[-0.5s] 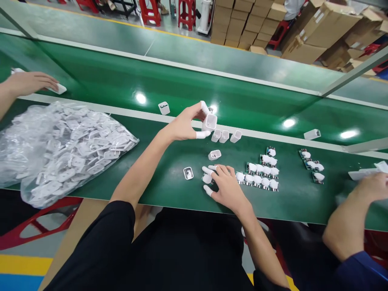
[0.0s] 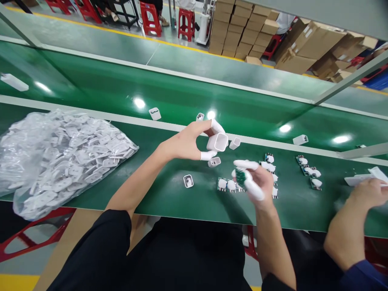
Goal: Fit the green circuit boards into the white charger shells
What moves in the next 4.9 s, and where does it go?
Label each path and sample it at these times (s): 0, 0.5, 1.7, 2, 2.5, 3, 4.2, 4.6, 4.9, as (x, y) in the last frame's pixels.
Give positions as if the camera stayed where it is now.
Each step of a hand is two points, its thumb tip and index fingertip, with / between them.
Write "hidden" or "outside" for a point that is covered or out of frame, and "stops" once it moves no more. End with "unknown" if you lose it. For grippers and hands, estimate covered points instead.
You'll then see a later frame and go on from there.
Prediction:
white charger shell: (218, 142) (208, 131) (227, 118) (229, 119) (226, 118) (262, 100) (190, 117) (170, 108) (117, 84)
green circuit board: (241, 176) (245, 135) (227, 140) (225, 140) hidden hidden hidden hidden hidden
left hand: (214, 154)/(220, 140) (217, 140)/(201, 128) (222, 143)/(229, 122) (221, 144)/(229, 123) (216, 142)/(223, 126) (230, 149)/(226, 119) (192, 124)/(186, 116) unknown
right hand: (240, 179)/(235, 166) (241, 148)/(253, 121) (215, 157)/(237, 131) (216, 149)/(231, 127) (217, 144)/(221, 135) (257, 115)/(244, 117) (238, 134)/(236, 129) (217, 145)/(217, 141) (216, 139)/(221, 131)

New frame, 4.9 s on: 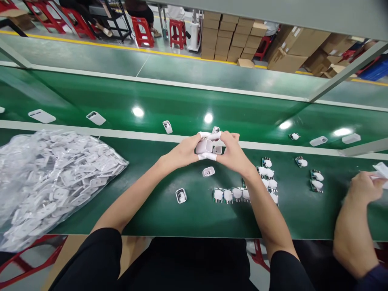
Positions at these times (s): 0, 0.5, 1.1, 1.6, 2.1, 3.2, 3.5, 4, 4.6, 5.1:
white charger shell: (204, 146) (199, 140) (188, 145) (174, 152) (174, 149) (173, 150) hidden (155, 122) (165, 126) (158, 122)
green circuit board: (218, 195) (215, 195) (209, 201) (212, 160) (207, 160) (205, 153) hidden hidden hidden hidden
left hand: (209, 156)/(209, 141) (208, 149)/(203, 138) (204, 156)/(202, 139) (205, 165)/(214, 144) (207, 166)/(218, 142) (209, 168)/(215, 142) (196, 137)/(189, 127) (173, 111)/(173, 118) (180, 120)/(174, 124) (177, 123)/(168, 123)
right hand: (206, 151)/(211, 141) (226, 204)/(216, 200) (210, 207)/(203, 188) (218, 176)/(235, 150) (212, 175)/(226, 154) (205, 169)/(205, 160) (218, 159)/(223, 131) (230, 153)/(229, 132) (234, 146)/(233, 134) (251, 129)/(246, 124)

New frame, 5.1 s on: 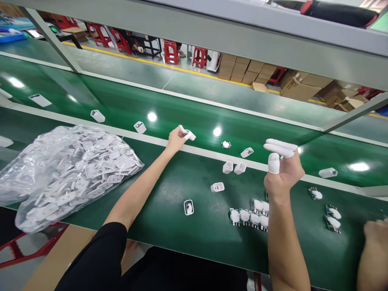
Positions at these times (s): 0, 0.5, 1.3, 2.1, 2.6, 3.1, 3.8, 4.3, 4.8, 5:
white charger shell: (189, 135) (194, 158) (175, 135) (170, 127) stops
green circuit board: (226, 145) (226, 145) (226, 145) (196, 135) (237, 156) (262, 162) (297, 158) (261, 171) (241, 200) (241, 200)
white charger shell: (256, 148) (256, 148) (256, 148) (256, 148) (256, 148) (256, 148) (229, 138) (236, 183) (229, 172) (218, 156)
left hand: (195, 135)/(187, 134) (213, 140)/(213, 149) (185, 134)/(182, 132) (198, 138)/(197, 130) (224, 164)/(231, 139) (229, 176)/(235, 144) (233, 144)/(229, 138) (251, 169)/(242, 181) (241, 160)/(235, 168) (229, 143)/(228, 151)
right hand: (270, 153)/(266, 147) (272, 153)/(264, 150) (266, 153)/(260, 149) (255, 156)/(251, 153) (228, 161)/(228, 149) (227, 164)/(226, 156) (266, 148)/(280, 154) (246, 175)/(250, 165) (251, 156)/(243, 155) (250, 166)/(251, 170)

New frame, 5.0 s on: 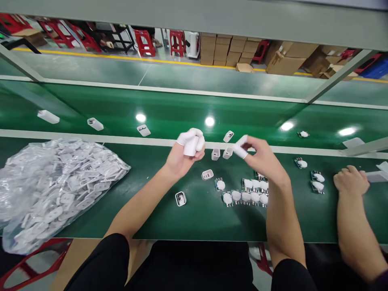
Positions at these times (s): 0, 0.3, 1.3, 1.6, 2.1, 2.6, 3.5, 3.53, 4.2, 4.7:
green circuit board: (219, 184) (221, 184) (208, 146) (216, 143) (214, 142) (223, 155) (223, 155) (226, 151) (219, 161) (216, 161)
white charger shell: (191, 145) (195, 148) (192, 149) (193, 148) (198, 157) (202, 153) (196, 152) (196, 150) (202, 157) (202, 156)
left hand: (200, 131)/(202, 138) (202, 134)/(203, 145) (211, 150)/(203, 153) (209, 158)/(206, 137) (215, 162)/(206, 145) (204, 169)/(208, 145) (208, 161)/(211, 150) (205, 162)/(210, 145) (215, 178)/(213, 146) (215, 178)/(214, 145)
right hand: (230, 150)/(233, 154) (220, 188)/(223, 180) (213, 159)/(204, 142) (219, 151)/(218, 132) (215, 153)/(218, 134) (216, 173)/(234, 148) (219, 173)/(229, 147) (222, 169)/(233, 144) (211, 183)/(226, 150) (209, 173)/(220, 152)

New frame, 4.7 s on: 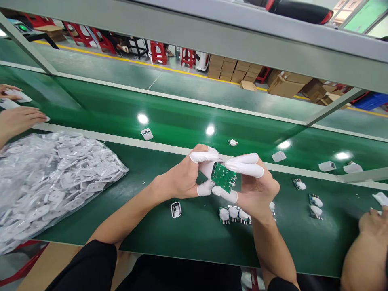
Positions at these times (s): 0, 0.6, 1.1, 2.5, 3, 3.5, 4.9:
green circuit board: (224, 177) (222, 175) (219, 162) hidden hidden hidden hidden
white charger shell: (207, 169) (210, 170) (209, 164) (187, 138) (185, 135) (177, 139) (138, 129)
green circuit board: (233, 142) (233, 142) (233, 142) hidden hidden hidden (211, 154)
left hand: (218, 192)/(221, 160) (219, 191)/(224, 160) (217, 180)/(219, 155) (185, 127)/(187, 134) (187, 122)/(186, 132) (188, 141)/(179, 137) (207, 167)/(213, 135)
right hand: (213, 187)/(228, 168) (213, 183)/(225, 165) (210, 178)/(224, 163) (242, 165)/(252, 152) (240, 164)/(247, 155) (234, 160)/(234, 159) (209, 164)/(211, 144)

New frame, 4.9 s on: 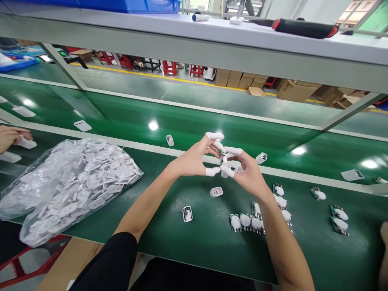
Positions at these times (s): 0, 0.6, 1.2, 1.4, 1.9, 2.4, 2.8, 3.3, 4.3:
white charger shell: hidden (198, 144) (215, 141) (224, 149) (230, 165) stops
green circuit board: (222, 158) (238, 149) (255, 142) (263, 147) (248, 174) (243, 176) (242, 176) (242, 176) (239, 168)
left hand: (219, 171)/(224, 140) (203, 150)/(196, 143) (216, 146)/(218, 140) (222, 159)/(226, 145) (227, 183)/(235, 158) (226, 184)/(236, 158) (225, 184)/(234, 158) (227, 187)/(235, 159) (230, 188)/(232, 160)
right hand: (221, 168)/(223, 149) (238, 152)/(236, 148) (254, 146)/(251, 144) (258, 154)/(261, 142) (235, 186)/(252, 165) (231, 188)/(247, 165) (232, 184)/(245, 166) (233, 184)/(246, 168) (224, 187)/(249, 161)

